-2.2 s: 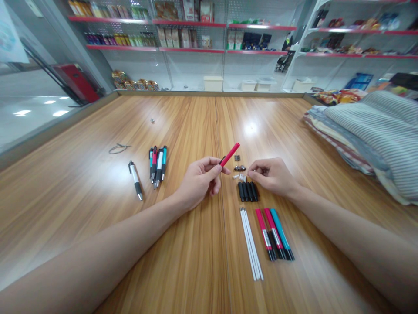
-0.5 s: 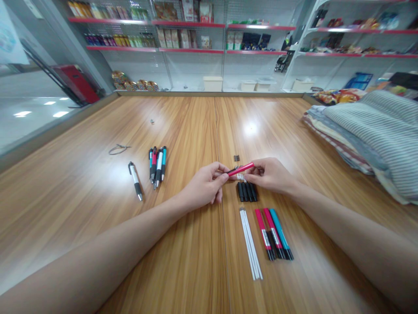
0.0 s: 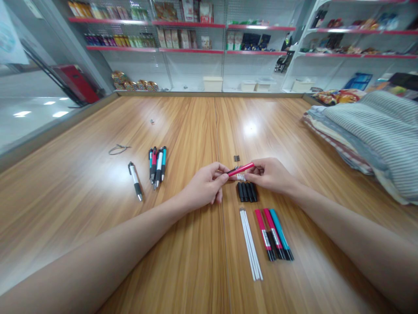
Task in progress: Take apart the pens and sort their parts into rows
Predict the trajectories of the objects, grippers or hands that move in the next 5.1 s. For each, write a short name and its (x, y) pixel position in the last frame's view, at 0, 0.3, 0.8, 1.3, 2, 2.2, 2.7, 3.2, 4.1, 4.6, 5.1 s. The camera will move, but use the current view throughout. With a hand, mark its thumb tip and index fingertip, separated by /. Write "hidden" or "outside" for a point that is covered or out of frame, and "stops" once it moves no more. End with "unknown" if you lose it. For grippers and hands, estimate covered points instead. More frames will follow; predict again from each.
red pen barrel: (240, 170) (240, 170) (240, 170) (233, 162) (228, 177) (232, 175) (239, 175) (228, 169) (215, 177) (210, 176) (208, 181)
small white plastic clicker piece: (244, 177) (246, 177) (248, 177) (250, 173) (252, 165) stops
left hand: (231, 175)/(230, 177) (232, 175)/(231, 177) (231, 175)/(230, 176) (227, 168)/(225, 171) (226, 173)/(228, 173) (227, 172)/(228, 172) (228, 174)/(227, 168) (217, 160)/(218, 159) (216, 157)/(217, 159) (217, 159)/(222, 166) (218, 164)/(224, 175)
right hand: (244, 174)/(247, 177) (247, 174)/(248, 176) (248, 175)/(250, 178) (252, 175)/(255, 175) (256, 163)/(250, 163) (255, 162)/(251, 162) (254, 162)/(252, 163) (254, 165)/(250, 163) (253, 163)/(251, 159) (253, 162)/(252, 159) (254, 162)/(253, 163)

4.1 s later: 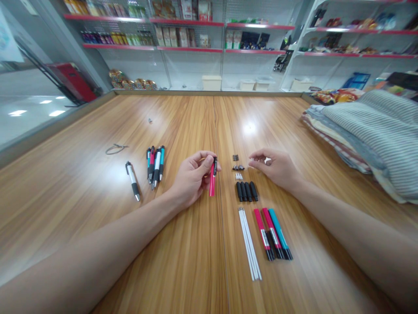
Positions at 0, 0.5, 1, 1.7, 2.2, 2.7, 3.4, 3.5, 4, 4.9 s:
red pen barrel: (214, 176) (209, 175) (207, 181) (208, 179) (205, 180) (205, 181) (213, 179) (216, 178) (238, 167) (276, 192)
small white plastic clicker piece: (250, 167) (251, 166) (251, 167) (248, 169) (248, 169) (246, 176) stops
left hand: (215, 156)/(215, 158) (215, 159)/(221, 165) (217, 164)/(223, 174) (218, 166)/(221, 175) (217, 166)/(211, 181) (217, 169)/(211, 184) (221, 166)/(223, 175) (221, 166)/(224, 171) (224, 168)/(223, 165) (227, 174)/(227, 169)
right hand: (252, 162)/(250, 158) (252, 161)/(251, 158) (253, 161)/(252, 162) (250, 168)/(250, 169) (251, 171)/(247, 169) (252, 176)/(248, 175) (252, 173)/(247, 172) (253, 170)/(248, 168) (254, 170)/(249, 159) (271, 185)/(277, 189)

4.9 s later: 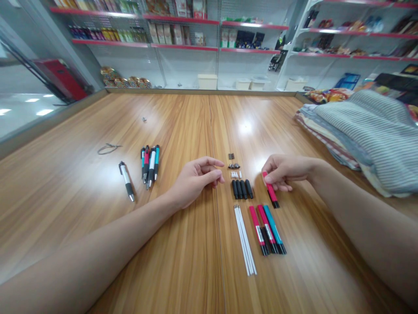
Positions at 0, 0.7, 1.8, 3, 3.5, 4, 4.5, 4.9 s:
red pen barrel: (270, 189) (286, 217) (284, 229) (281, 230) stops
left hand: (222, 172)/(223, 167) (221, 172)/(223, 169) (221, 172)/(223, 170) (221, 171)/(224, 171) (221, 172)/(224, 171) (217, 171)/(220, 169) (161, 157)/(142, 160) (166, 164)/(143, 166)
right hand: (265, 182)/(272, 186) (270, 211)/(296, 214) (280, 211)/(291, 223) (277, 217)/(291, 228) (273, 204)/(284, 216) (256, 158)/(270, 165) stops

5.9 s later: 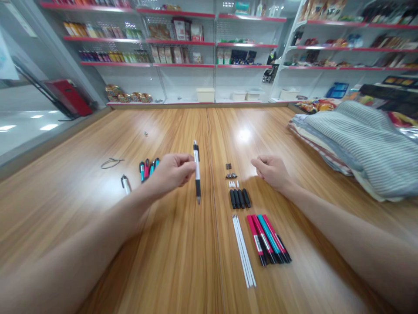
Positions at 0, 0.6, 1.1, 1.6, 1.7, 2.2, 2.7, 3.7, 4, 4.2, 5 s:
white pen with black grip: (197, 171) (206, 177) (215, 171) (221, 170) (221, 172) (221, 177) (221, 178) (217, 180) (217, 180) (215, 179) (216, 184)
left hand: (198, 167)/(189, 175) (206, 173)/(203, 181) (203, 168)/(207, 175) (208, 174)/(211, 172) (207, 174)/(210, 172) (209, 182)/(212, 179) (210, 183)/(209, 188) (208, 180)/(199, 195) (205, 179)/(196, 195) (204, 178)/(195, 194) (212, 191)/(209, 193)
right hand: (252, 161)/(260, 175) (230, 205)/(211, 204) (241, 182)/(237, 178) (243, 171)/(240, 168) (242, 174)/(238, 172) (244, 173)/(247, 185) (242, 172)/(249, 187) (241, 177)/(245, 185) (241, 178)/(243, 183) (241, 178)/(241, 182) (238, 183)/(236, 183)

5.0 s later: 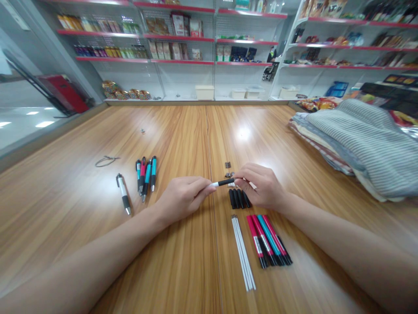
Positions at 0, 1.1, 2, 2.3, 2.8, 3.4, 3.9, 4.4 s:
white pen with black grip: (214, 184) (211, 186) (212, 179) stops
left hand: (211, 191)/(208, 192) (214, 193)/(212, 184) (209, 184)/(208, 186) (208, 181)/(206, 184) stops
right hand: (238, 183)/(235, 183) (237, 181)/(235, 181) (243, 173)/(236, 170) (246, 168)/(241, 167) (247, 171)/(240, 167) (244, 174)/(239, 174) stops

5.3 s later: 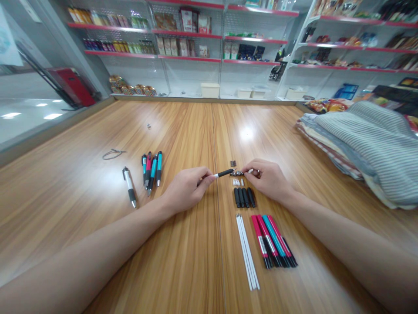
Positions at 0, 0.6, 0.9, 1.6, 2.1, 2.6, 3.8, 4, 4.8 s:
white pen with black grip: (215, 175) (215, 176) (215, 176) (215, 176) (215, 176) (215, 176) (221, 181) stops
left hand: (214, 178)/(211, 183) (214, 179)/(211, 183) (214, 179)/(211, 183) (214, 179)/(211, 183) (214, 179)/(211, 183) (214, 179)/(212, 183) (216, 186)/(216, 184) stops
right hand: (247, 173)/(242, 173) (247, 174)/(242, 173) (247, 174)/(241, 173) (247, 175)/(241, 171) (247, 174)/(241, 170) (248, 174)/(242, 167) (240, 184)/(237, 182) stops

